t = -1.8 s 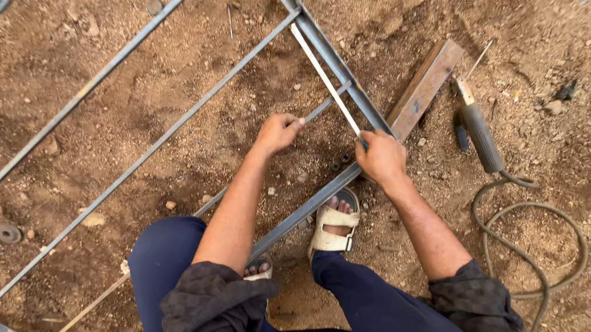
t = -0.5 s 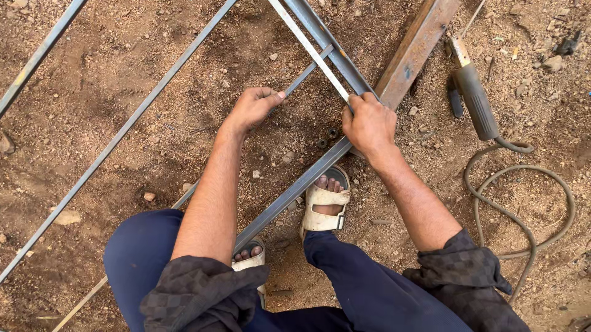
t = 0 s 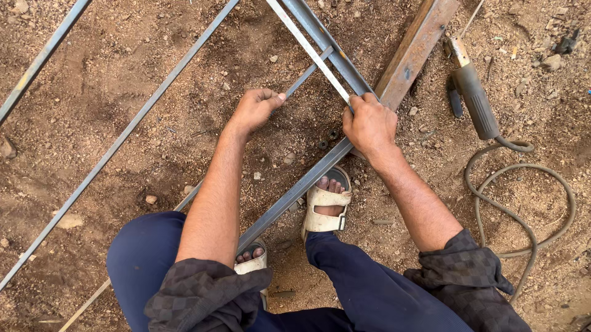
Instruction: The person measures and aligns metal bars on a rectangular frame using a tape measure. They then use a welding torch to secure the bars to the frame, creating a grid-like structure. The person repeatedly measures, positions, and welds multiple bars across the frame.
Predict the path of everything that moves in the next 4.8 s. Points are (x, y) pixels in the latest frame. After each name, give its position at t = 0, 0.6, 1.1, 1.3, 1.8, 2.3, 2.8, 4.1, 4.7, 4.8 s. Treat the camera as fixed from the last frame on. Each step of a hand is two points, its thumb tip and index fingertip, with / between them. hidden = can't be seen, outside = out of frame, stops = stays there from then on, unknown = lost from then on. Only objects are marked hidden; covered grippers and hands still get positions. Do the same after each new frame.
blue and white tape measure: (356, 111) (357, 110) (358, 109) (357, 108) (400, 110) (271, 51) (244, 5) (257, 5) stops
thin square metal bar: (189, 198) (189, 197) (189, 197) (189, 197) (214, 172) (239, 152) (238, 143) (230, 154) stops
left hand: (284, 98)/(283, 104) (285, 98)/(285, 106) (285, 97)/(284, 106) (285, 98)/(278, 112) (288, 102)/(277, 105) (270, 102)/(263, 90) (277, 97)/(265, 103) (260, 93)/(259, 110) (269, 116)/(264, 101) (273, 116)/(268, 95)
right hand: (349, 110)/(353, 102) (351, 110)/(356, 104) (352, 108)/(355, 103) (352, 108)/(356, 103) (386, 85)/(392, 77) (289, 39)/(282, 47) outside/(258, 1) outside/(270, 8) outside/(271, 5) outside/(270, 1)

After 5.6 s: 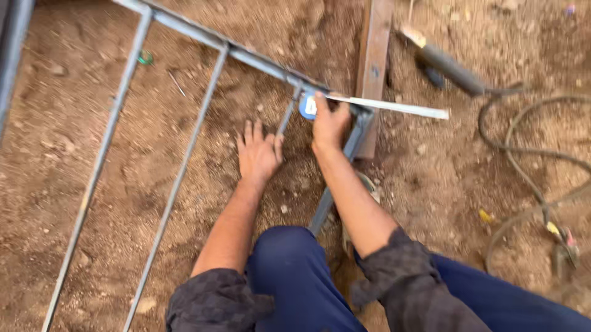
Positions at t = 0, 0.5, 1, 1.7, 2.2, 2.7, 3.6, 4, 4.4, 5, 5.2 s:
blue and white tape measure: (310, 105) (302, 101) (313, 99) (310, 103) (314, 101) (309, 102) (290, 140) stops
welding electrode holder: (445, 65) (445, 65) (445, 65) (445, 65) (445, 65) (445, 65) (437, 59) (423, 148) (396, 141) (388, 130) (388, 132)
thin square metal bar: (251, 212) (245, 214) (245, 217) (243, 219) (242, 218) (243, 217) (242, 216) (239, 217) (237, 222) stops
right hand: (321, 93)/(330, 92) (316, 91)/(322, 89) (325, 90)/(331, 90) (324, 91)/(329, 90) (323, 89)/(328, 91) (320, 93)/(326, 91) (441, 85)/(466, 69) (443, 149)/(444, 136) (411, 144)/(410, 130) (405, 143)/(405, 129) (403, 144)/(402, 129)

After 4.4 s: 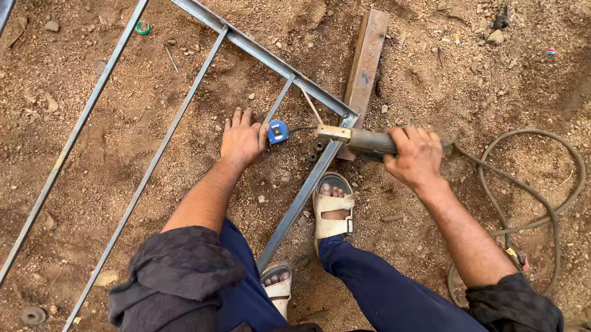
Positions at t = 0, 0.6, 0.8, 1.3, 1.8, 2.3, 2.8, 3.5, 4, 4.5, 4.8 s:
welding electrode holder: (375, 142) (369, 130) (369, 132) (373, 127) (375, 125) (378, 129) (374, 126) (375, 125) (374, 124) (373, 124) (375, 130)
right hand: (392, 151)/(392, 137) (386, 149)/(388, 136) (384, 149)/(385, 136) (390, 143)/(390, 130) (392, 139)/(392, 123) (391, 136)/(392, 121) (391, 133)/(390, 122) (394, 132)/(393, 122) (395, 130)/(395, 121) (394, 130)/(395, 120) (397, 131)/(397, 125)

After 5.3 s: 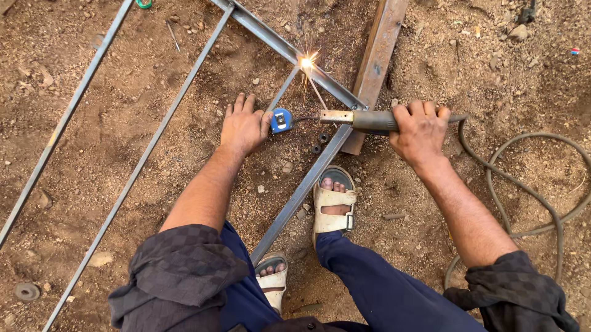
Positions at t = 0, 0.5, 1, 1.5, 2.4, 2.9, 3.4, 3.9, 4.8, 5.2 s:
blue and white tape measure: (280, 120) (280, 120) (280, 120) (280, 120) (280, 120) (280, 120) (277, 121) (289, 129) (330, 87) (312, 93)
welding electrode holder: (376, 120) (374, 119) (374, 119) (374, 119) (405, 115) (423, 103) stops
thin square metal bar: (215, 196) (215, 195) (214, 195) (215, 195) (215, 197) (202, 208) (206, 208) (210, 204) (135, 231) (135, 231)
left hand: (270, 112)/(260, 118) (270, 114)/(260, 117) (270, 114)/(259, 122) (270, 114)/(260, 120) (270, 113)/(263, 114) (264, 111)/(255, 109) (249, 117)/(258, 113) (280, 116)/(279, 123) (93, 234)/(69, 162) (193, 56)/(169, 42)
right hand: (397, 120)/(399, 113) (398, 120)/(398, 114) (397, 120)/(398, 115) (400, 121)/(398, 112) (422, 130)/(428, 116) (349, 108)/(351, 107) (279, 138)/(285, 112) (280, 127)/(289, 117) (319, 95)/(318, 78) (301, 99)/(300, 79)

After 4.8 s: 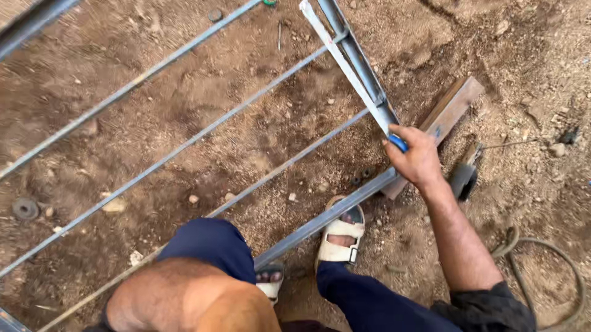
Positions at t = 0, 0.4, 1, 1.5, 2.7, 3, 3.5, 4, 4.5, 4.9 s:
blue and white tape measure: (398, 143) (389, 143) (363, 135) (366, 128) (369, 133) (369, 133) (373, 132) stops
thin square metal bar with yellowish mark: (139, 80) (139, 80) (139, 80) (139, 80) (146, 90) (143, 91) stops
left hand: (317, 196)/(320, 134) (330, 79)/(307, 60) (349, 112)/(346, 116) (249, 50)/(229, 32) (248, 37)/(240, 45) (247, 37)/(240, 43) (245, 32)/(239, 37) (244, 30)/(238, 33) stops
right hand: (386, 146)/(389, 132) (378, 144)/(382, 127) (358, 136)/(361, 120) (360, 130)/(363, 117) (362, 135)/(366, 124) (361, 136)/(362, 127) (363, 136)/(364, 127) (363, 138)/(366, 129) stops

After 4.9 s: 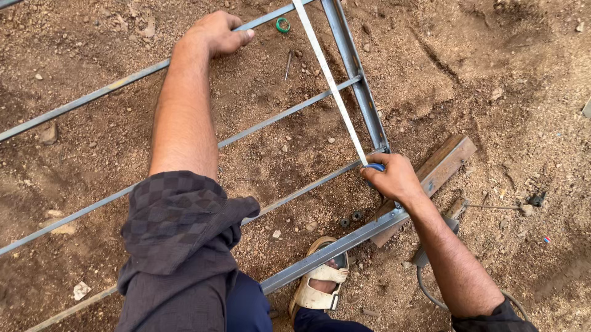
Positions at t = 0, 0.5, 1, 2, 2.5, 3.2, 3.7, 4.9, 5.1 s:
blue and white tape measure: (375, 168) (374, 167) (377, 169) (398, 223) (398, 227) (395, 230) (396, 229) (337, 198) (337, 198)
left hand: (253, 34)/(244, 32) (253, 34)/(245, 35) (253, 34)/(242, 44) (248, 34)/(236, 40) (249, 36)/(239, 42) (248, 37)/(239, 45) (249, 36)/(240, 43) (242, 34)/(229, 32) (245, 37)/(235, 40)
right hand: (365, 171)/(367, 162) (365, 171)/(367, 161) (367, 171)/(371, 163) (391, 225)/(395, 213) (390, 229)/(394, 218) (385, 232)/(389, 222) (386, 232)/(390, 221) (423, 227)/(451, 234) (453, 218)/(455, 227)

